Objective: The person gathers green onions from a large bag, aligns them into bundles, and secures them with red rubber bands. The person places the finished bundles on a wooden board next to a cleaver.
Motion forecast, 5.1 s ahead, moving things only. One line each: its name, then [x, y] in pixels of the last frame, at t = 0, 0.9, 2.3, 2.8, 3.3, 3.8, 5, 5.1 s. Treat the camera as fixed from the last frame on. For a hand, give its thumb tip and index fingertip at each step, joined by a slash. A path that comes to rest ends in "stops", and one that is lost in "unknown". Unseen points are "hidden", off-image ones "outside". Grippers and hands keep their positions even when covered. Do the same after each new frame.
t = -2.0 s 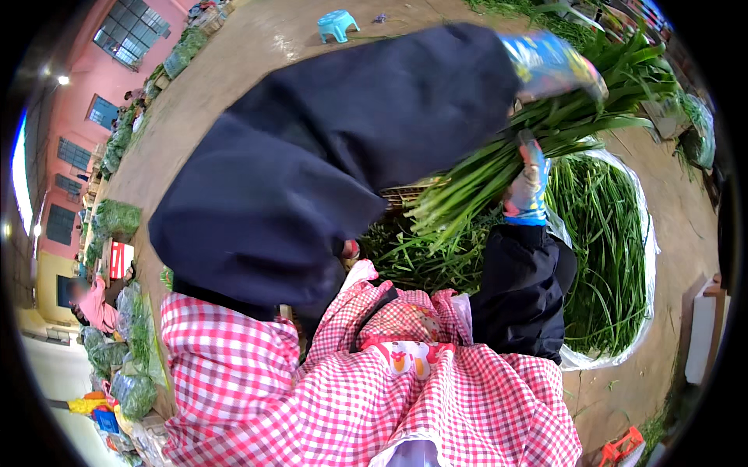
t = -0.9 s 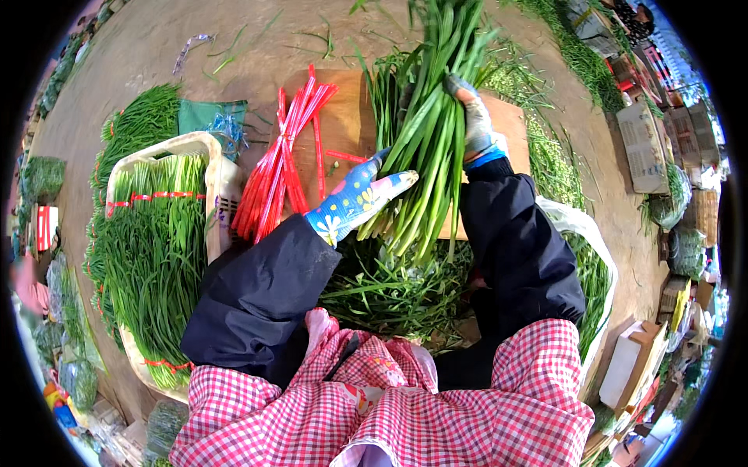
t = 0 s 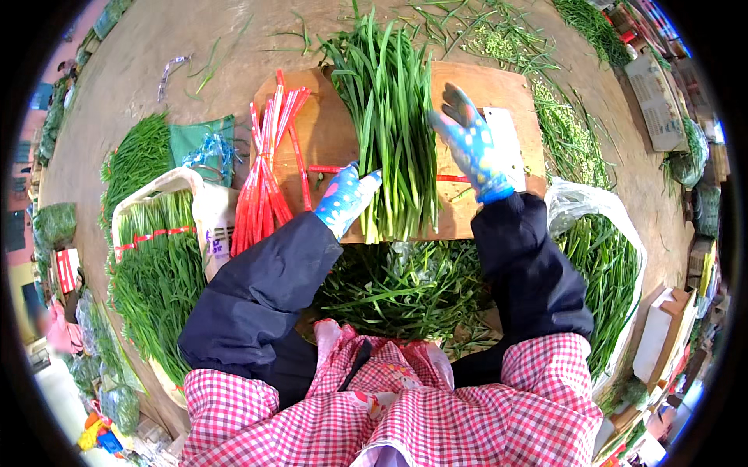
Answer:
large bunch of green onions: [392, 128] [396, 135] [399, 131] [396, 122] [394, 107] [389, 115] [392, 115] [396, 115]
left hand: [380, 172]/[384, 164] [384, 150]/[354, 167] [380, 158]/[357, 158] [381, 159]/[360, 157] [414, 170]/[414, 139] [428, 200]/[443, 173] [432, 204]/[447, 179] [433, 205]/[447, 181]
right hand: [433, 116]/[451, 89] [421, 201]/[430, 181] [429, 255]/[436, 234] [412, 189]/[427, 194] [419, 196]/[429, 199] [427, 102]/[421, 84] [423, 16]/[417, 8] outside

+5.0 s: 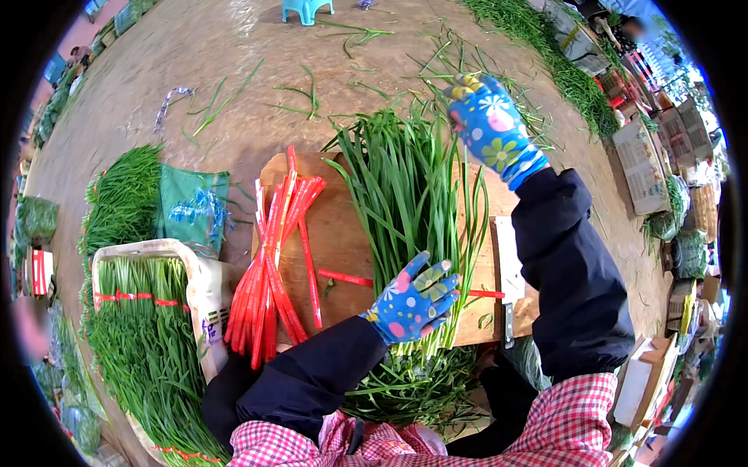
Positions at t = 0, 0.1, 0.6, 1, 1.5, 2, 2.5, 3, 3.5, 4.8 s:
large bunch of green onions: [409, 222] [413, 223] [406, 217] [406, 220] [422, 239] [419, 248] [424, 231] [416, 226] [420, 238] [418, 235]
left hand: [440, 316]/[458, 294] [441, 317]/[457, 296] [434, 315]/[454, 293] [438, 312]/[447, 291] [410, 286]/[424, 266] [382, 303]/[403, 290] [391, 302]/[409, 291] [390, 314]/[408, 294] [395, 316]/[412, 297] [385, 314]/[407, 295]
right hand: [459, 118]/[454, 106] [503, 100]/[500, 88] [467, 193]/[454, 184] [427, 248]/[437, 229] [458, 269]/[484, 238] [436, 316]/[463, 284] [404, 333]/[421, 328] [414, 329]/[420, 327] outside/[393, 460] [443, 313]/[446, 298]

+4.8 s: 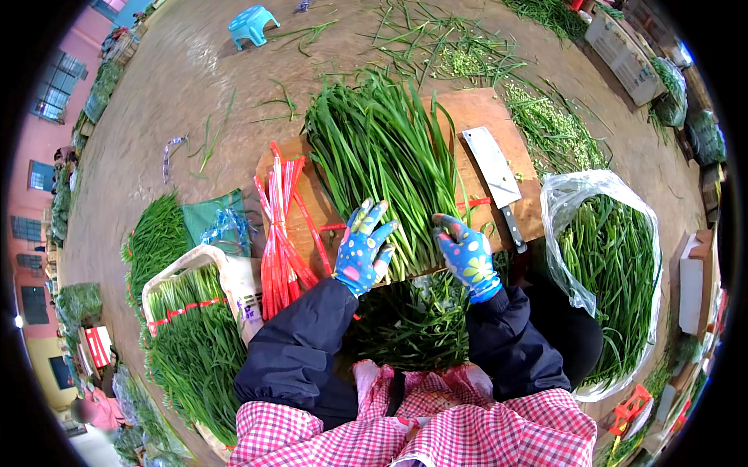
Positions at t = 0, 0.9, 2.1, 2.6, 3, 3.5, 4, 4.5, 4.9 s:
left hand: [385, 248]/[397, 224] [398, 247]/[413, 219] [385, 249]/[400, 229] [395, 241]/[410, 219] [438, 242]/[458, 221] [441, 240]/[459, 219] [437, 250]/[454, 229] [411, 261]/[427, 241] [397, 266]/[411, 244]
right hand: [440, 233]/[439, 219] [459, 228]/[460, 220] [438, 150]/[453, 150] [467, 150]/[471, 154] [483, 203]/[477, 199] [505, 246]/[501, 234] [483, 337]/[469, 324] [451, 186]/[444, 182] [424, 209]/[430, 206]

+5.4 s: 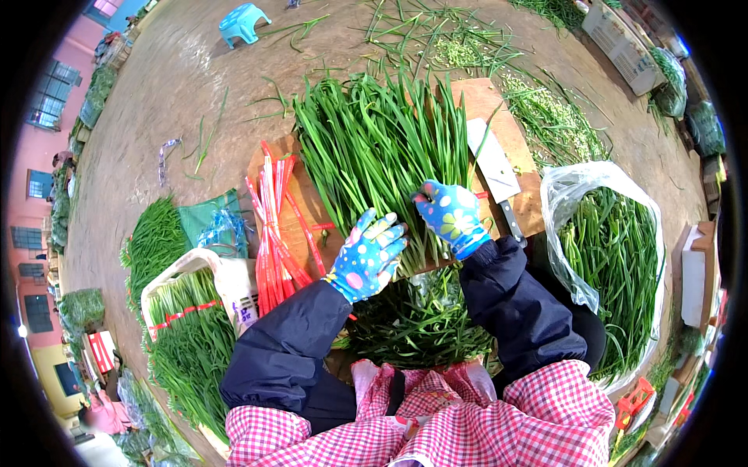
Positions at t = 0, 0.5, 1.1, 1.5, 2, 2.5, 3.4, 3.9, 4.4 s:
large bunch of green onions: [383, 161] [388, 169] [393, 167] [404, 176] [392, 176] [379, 165] [388, 163] stops
red tie strip: [324, 226] [324, 226] [324, 226] [324, 226] [324, 226] [324, 226] [446, 206] stops
left hand: [391, 267]/[405, 243] [405, 224]/[421, 203] [408, 220]/[425, 205] [406, 228]/[424, 206] [346, 247]/[345, 240] [389, 219]/[364, 211] [320, 213]/[330, 208] [326, 201]/[334, 212] [332, 215]/[326, 201]
right hand: [417, 197]/[427, 197] [443, 221]/[443, 212] [430, 235]/[434, 224] [478, 126]/[449, 98] [485, 215]/[489, 212] [415, 241]/[418, 214] [472, 196]/[461, 192] [470, 196]/[456, 192] [470, 197]/[454, 194]

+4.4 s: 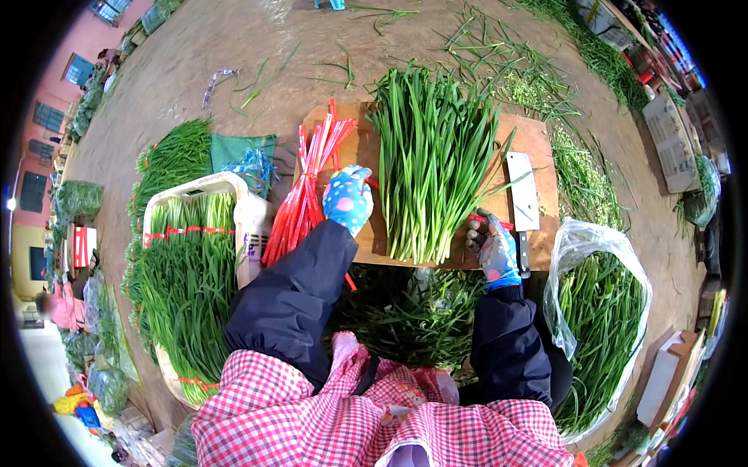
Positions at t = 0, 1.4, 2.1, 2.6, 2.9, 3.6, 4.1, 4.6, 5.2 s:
red tie strip: [473, 217] [495, 210] stops
single green onion stalk: hidden hidden hidden [569, 411] [559, 408] [592, 295] hidden hidden hidden
left hand: [367, 188]/[367, 174] [387, 150]/[389, 145] [585, 378]/[579, 371] [542, 436]/[536, 437] [549, 426]/[542, 430] [603, 320]/[591, 314] [418, 169]/[415, 178] [422, 166]/[390, 176] [600, 292]/[592, 299]
right hand: [493, 217]/[480, 210] [563, 299]/[573, 270] [564, 416]/[566, 417] [533, 455]/[550, 453] [519, 459]/[537, 457] [493, 443]/[495, 443] [471, 450]/[471, 448] [506, 435]/[511, 424] [594, 370]/[631, 359]

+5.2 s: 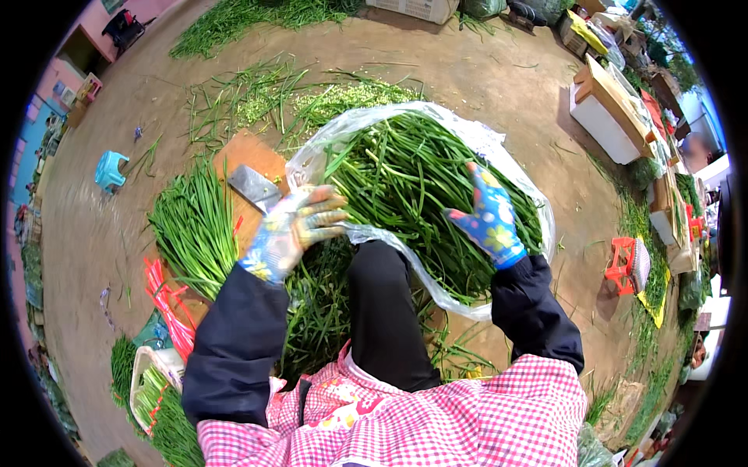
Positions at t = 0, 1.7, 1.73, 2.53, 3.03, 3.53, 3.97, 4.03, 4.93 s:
left hand: [303, 188]/[330, 192] [368, 190]/[371, 186] [368, 191]/[372, 186] [378, 196]/[375, 188] [375, 195]/[368, 186] [363, 199]/[368, 195] [382, 203]/[376, 191] [385, 202]/[378, 189] [390, 192]/[379, 177]
right hand: [451, 214]/[473, 164] [435, 216]/[444, 150] [435, 209]/[446, 140] [399, 201]/[400, 169] [401, 202]/[399, 173] [392, 237]/[379, 207] [393, 200]/[383, 162] [393, 200]/[381, 172] [401, 184]/[400, 168]

